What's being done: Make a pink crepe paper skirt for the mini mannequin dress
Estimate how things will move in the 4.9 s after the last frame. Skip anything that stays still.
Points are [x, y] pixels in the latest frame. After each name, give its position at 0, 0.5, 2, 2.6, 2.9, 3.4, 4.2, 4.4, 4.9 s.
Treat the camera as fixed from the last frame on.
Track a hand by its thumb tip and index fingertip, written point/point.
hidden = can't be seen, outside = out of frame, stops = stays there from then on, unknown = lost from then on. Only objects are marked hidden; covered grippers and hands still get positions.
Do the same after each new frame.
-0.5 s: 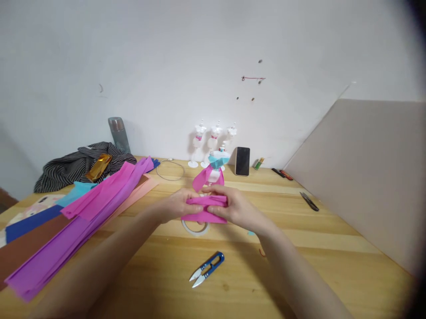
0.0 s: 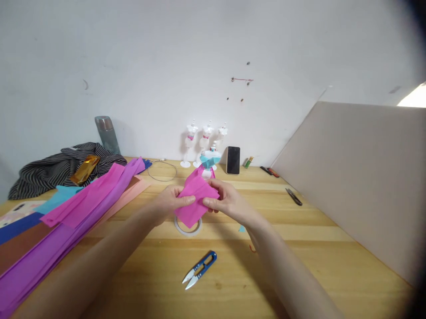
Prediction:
small pink crepe paper piece: [196, 200] [195, 199] [199, 200] [202, 198] [201, 187] [197, 192] [196, 204] [197, 205] [201, 201]
left hand: [198, 200]/[200, 204] [198, 194]/[204, 195] [201, 195]/[201, 190] [195, 191]/[194, 187] [194, 181]/[192, 178] [188, 187]/[190, 180] [198, 195]/[199, 189] [201, 195]/[201, 190] [209, 211]/[209, 197]
right hand: [200, 201]/[199, 196] [211, 191]/[206, 195] [209, 197]/[215, 201] [216, 196]/[226, 201] [217, 186]/[225, 193] [212, 193]/[224, 199] [209, 198]/[211, 200] [208, 195]/[216, 200] [192, 201]/[194, 205]

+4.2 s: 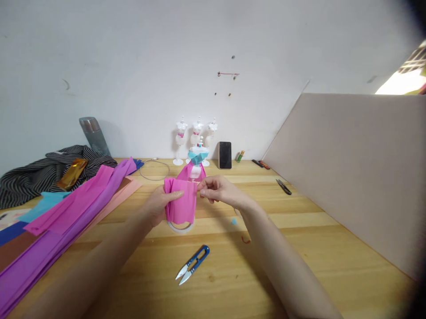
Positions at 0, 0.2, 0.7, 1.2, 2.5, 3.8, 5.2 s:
small pink crepe paper piece: [182, 200] [183, 202] [187, 198] [198, 200] [198, 214] [192, 205] [207, 187]
left hand: [187, 191]/[189, 186] [189, 192]/[190, 187] [198, 206]/[198, 193] [178, 178]/[180, 184] [193, 194]/[186, 202] [183, 190]/[184, 193] [189, 183]/[179, 193]
right hand: [198, 194]/[201, 196] [197, 191]/[205, 196] [180, 199]/[184, 202] [206, 196]/[205, 193] [196, 193]/[208, 197] [200, 196]/[196, 198] [220, 171]/[223, 178]

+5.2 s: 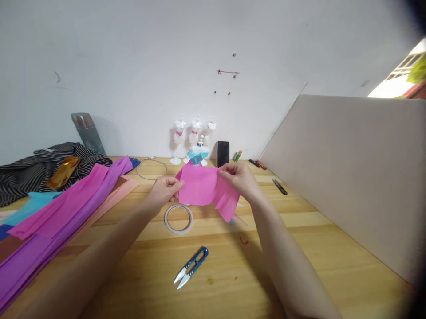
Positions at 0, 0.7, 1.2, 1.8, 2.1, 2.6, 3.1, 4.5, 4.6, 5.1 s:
small pink crepe paper piece: [206, 188] [206, 185] [215, 213] [202, 188] [204, 189] [204, 188] [205, 192] [202, 188] [202, 187] [202, 182]
left hand: [188, 183]/[178, 193] [185, 182]/[175, 192] [190, 218]/[179, 220] [181, 194]/[178, 197] [179, 191]/[174, 196] [182, 188]/[175, 194] [178, 188]/[174, 194] [184, 189]/[179, 196] [185, 188]/[179, 195] [186, 186]/[180, 194]
right hand: [220, 172]/[222, 178] [218, 172]/[221, 177] [220, 200]/[226, 204] [215, 174]/[214, 179] [213, 175]/[217, 180] [212, 173]/[216, 178] [211, 183]/[214, 185] [210, 175]/[215, 179] [211, 175]/[216, 179] [213, 170]/[217, 176]

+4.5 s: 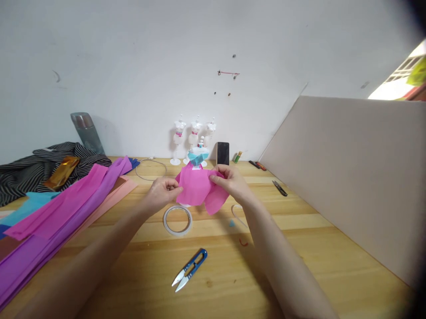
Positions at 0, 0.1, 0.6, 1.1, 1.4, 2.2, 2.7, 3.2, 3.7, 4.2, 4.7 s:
small pink crepe paper piece: [202, 189] [202, 188] [202, 183] [200, 185] [200, 185] [201, 184] [201, 184] [201, 184] [200, 184] [200, 187] [194, 213]
right hand: [210, 176]/[215, 180] [211, 176]/[215, 180] [212, 171]/[217, 177] [207, 171]/[208, 174] [205, 170]/[206, 173] [207, 168]/[207, 172] [207, 168]/[207, 171] [206, 168]/[206, 170] [206, 169]/[207, 171] [206, 173]/[209, 174] [193, 191]/[196, 192]

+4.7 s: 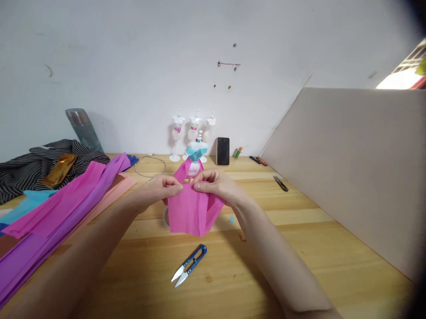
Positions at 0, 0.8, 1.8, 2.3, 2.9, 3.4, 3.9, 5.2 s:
small pink crepe paper piece: [192, 210] [178, 196] [176, 191] [171, 197] [180, 189] [181, 185] [181, 183] [178, 183]
left hand: [186, 191]/[181, 196] [162, 184]/[155, 183] [155, 179]/[156, 178] [162, 178]/[160, 183] [174, 179]/[166, 185] [176, 172]/[171, 176] [175, 173]/[173, 176] [172, 172]/[169, 175]
right hand: [191, 187]/[195, 188] [205, 197]/[202, 190] [201, 183]/[207, 187] [195, 195]/[200, 197] [202, 179]/[206, 181] [204, 173]/[209, 177] [205, 168]/[208, 171] [203, 169]/[206, 175]

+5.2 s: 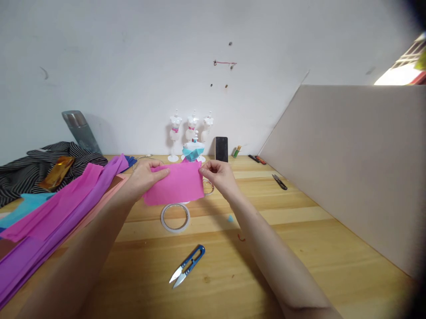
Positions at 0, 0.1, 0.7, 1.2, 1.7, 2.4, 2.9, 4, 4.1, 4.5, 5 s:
small pink crepe paper piece: [175, 183] [175, 183] [176, 198] [205, 210] [203, 205] [196, 201] [202, 197] [201, 195] [201, 195] [196, 194] [197, 192]
mini mannequin in blue and pink dress: [192, 155] [192, 155] [192, 155] [192, 155] [192, 155] [192, 155] [192, 155] [191, 159] [190, 158] [184, 160] [184, 158]
left hand: [169, 173]/[166, 176] [169, 172]/[166, 176] [185, 180]/[179, 187] [196, 185]/[194, 195] [184, 171]/[195, 198] [178, 176]/[176, 182] [188, 173]/[180, 173] [182, 167]/[183, 170] [182, 167]/[184, 171] [182, 158]/[183, 163] [186, 171]/[179, 169]
right hand: [200, 170]/[204, 175] [200, 170]/[204, 175] [194, 179]/[200, 192] [201, 191]/[206, 195] [207, 192]/[209, 196] [195, 182]/[206, 186] [198, 177]/[207, 183] [199, 174]/[201, 180] [198, 174]/[199, 179] [197, 171]/[197, 176] [195, 168]/[202, 176]

